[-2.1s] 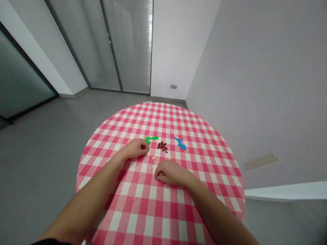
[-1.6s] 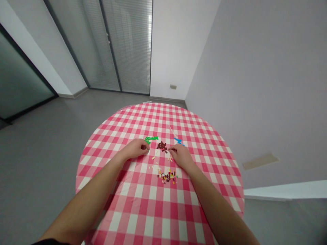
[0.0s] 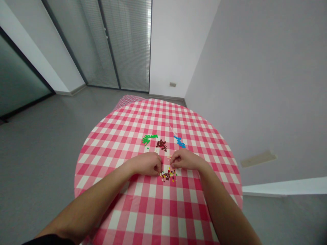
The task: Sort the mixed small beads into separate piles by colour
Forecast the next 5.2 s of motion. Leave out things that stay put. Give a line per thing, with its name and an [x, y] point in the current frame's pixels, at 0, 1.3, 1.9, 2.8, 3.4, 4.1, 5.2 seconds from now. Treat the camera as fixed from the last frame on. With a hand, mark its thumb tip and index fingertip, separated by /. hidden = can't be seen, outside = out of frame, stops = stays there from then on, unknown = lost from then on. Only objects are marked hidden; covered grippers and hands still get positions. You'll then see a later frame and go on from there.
dark red bead: hidden hidden hidden hidden [168, 171] [171, 147] [166, 146]
left hand: [156, 172]/[154, 177] [153, 149]/[153, 152] [151, 146]/[152, 150] [152, 145]/[153, 151] [155, 146]/[154, 151] [154, 146]/[153, 151] [161, 168]/[164, 173]
right hand: [174, 165]/[171, 168] [175, 153]/[171, 154] [172, 151]/[170, 152] [169, 149]/[167, 151] [174, 172]/[168, 172] [171, 147]/[169, 150] [168, 147]/[164, 146]

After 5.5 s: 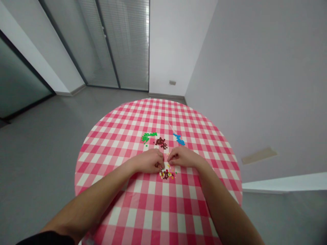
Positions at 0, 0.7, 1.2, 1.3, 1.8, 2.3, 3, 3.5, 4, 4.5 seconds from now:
dark red bead: hidden hidden [162, 165] [161, 158] [158, 148] [159, 147] hidden hidden hidden hidden
left hand: [160, 168]/[161, 173] [160, 169]/[161, 169] [163, 165]/[163, 167] [161, 157]/[162, 159] [157, 151]/[157, 154] [158, 155]/[158, 158] [159, 153]/[166, 150] [159, 149]/[161, 151] [152, 142]/[155, 141] [156, 145]/[157, 147]
right hand: [172, 162]/[167, 164] [172, 167]/[168, 171] [171, 143]/[168, 143] [171, 143]/[167, 144] [171, 143]/[168, 146] [170, 143]/[169, 147] [171, 145]/[168, 140] [170, 145]/[166, 140] [167, 149]/[164, 145] [168, 145]/[166, 145]

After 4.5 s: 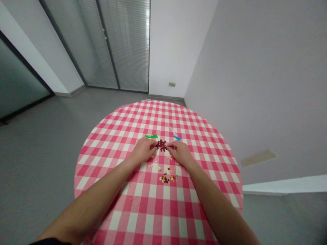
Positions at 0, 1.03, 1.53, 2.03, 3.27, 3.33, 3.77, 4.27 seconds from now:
dark red bead: hidden [164, 174] [165, 150] [168, 147] hidden hidden hidden hidden
right hand: [168, 147]/[166, 147] [167, 175]/[164, 178] [165, 152]/[163, 153] [171, 147]/[166, 147] [178, 175]/[175, 176] [178, 174]/[175, 176] [178, 168]/[176, 170] [177, 173]/[174, 173]

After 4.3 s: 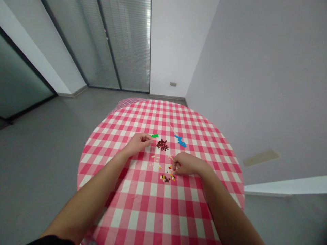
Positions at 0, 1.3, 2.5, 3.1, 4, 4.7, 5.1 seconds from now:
left hand: [154, 142]/[153, 143] [136, 137]/[138, 139] [153, 156]/[152, 159] [146, 148]/[148, 150] [147, 149]/[148, 152] [155, 151]/[155, 154] [143, 148]/[143, 149]
right hand: [178, 172]/[175, 173] [178, 154]/[177, 156] [168, 153]/[166, 154] [163, 156]/[161, 157] [163, 156]/[161, 157] [165, 152]/[162, 152] [166, 152]/[164, 152]

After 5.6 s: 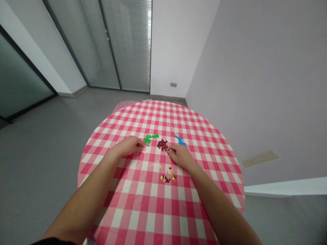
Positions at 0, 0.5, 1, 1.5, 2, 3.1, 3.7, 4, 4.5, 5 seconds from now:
pale yellow bead: hidden [169, 157] [167, 156] [162, 152] [163, 153] [143, 151] hidden hidden hidden hidden
left hand: [141, 149]/[144, 151] [141, 150]/[143, 152] [144, 153]/[145, 154] [161, 151]/[161, 153] [161, 153]/[163, 155] [140, 151]/[142, 152] [152, 152]/[154, 152] [161, 153]/[161, 155] [161, 153]/[162, 155] [143, 149]/[143, 151]
right hand: [168, 151]/[166, 152] [169, 157]/[169, 160] [170, 156]/[167, 157] [163, 154]/[162, 154] [163, 154]/[168, 152] unknown

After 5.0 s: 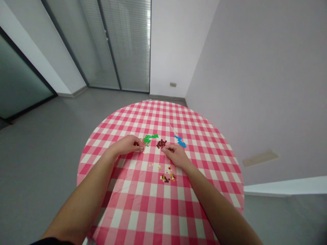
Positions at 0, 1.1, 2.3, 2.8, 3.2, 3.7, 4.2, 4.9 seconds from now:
left hand: [143, 149]/[143, 151] [155, 155]/[155, 157] [138, 156]/[139, 156] [140, 155]/[139, 157] [140, 153]/[140, 154] [142, 150]/[142, 152] [148, 152]/[147, 153] [160, 151]/[161, 152]
right hand: [163, 149]/[162, 153] [160, 156]/[159, 156] [163, 154]/[160, 155] [163, 153]/[160, 155] [167, 155]/[164, 157] [168, 158]/[167, 163] [160, 159]/[160, 162] [162, 150]/[160, 153]

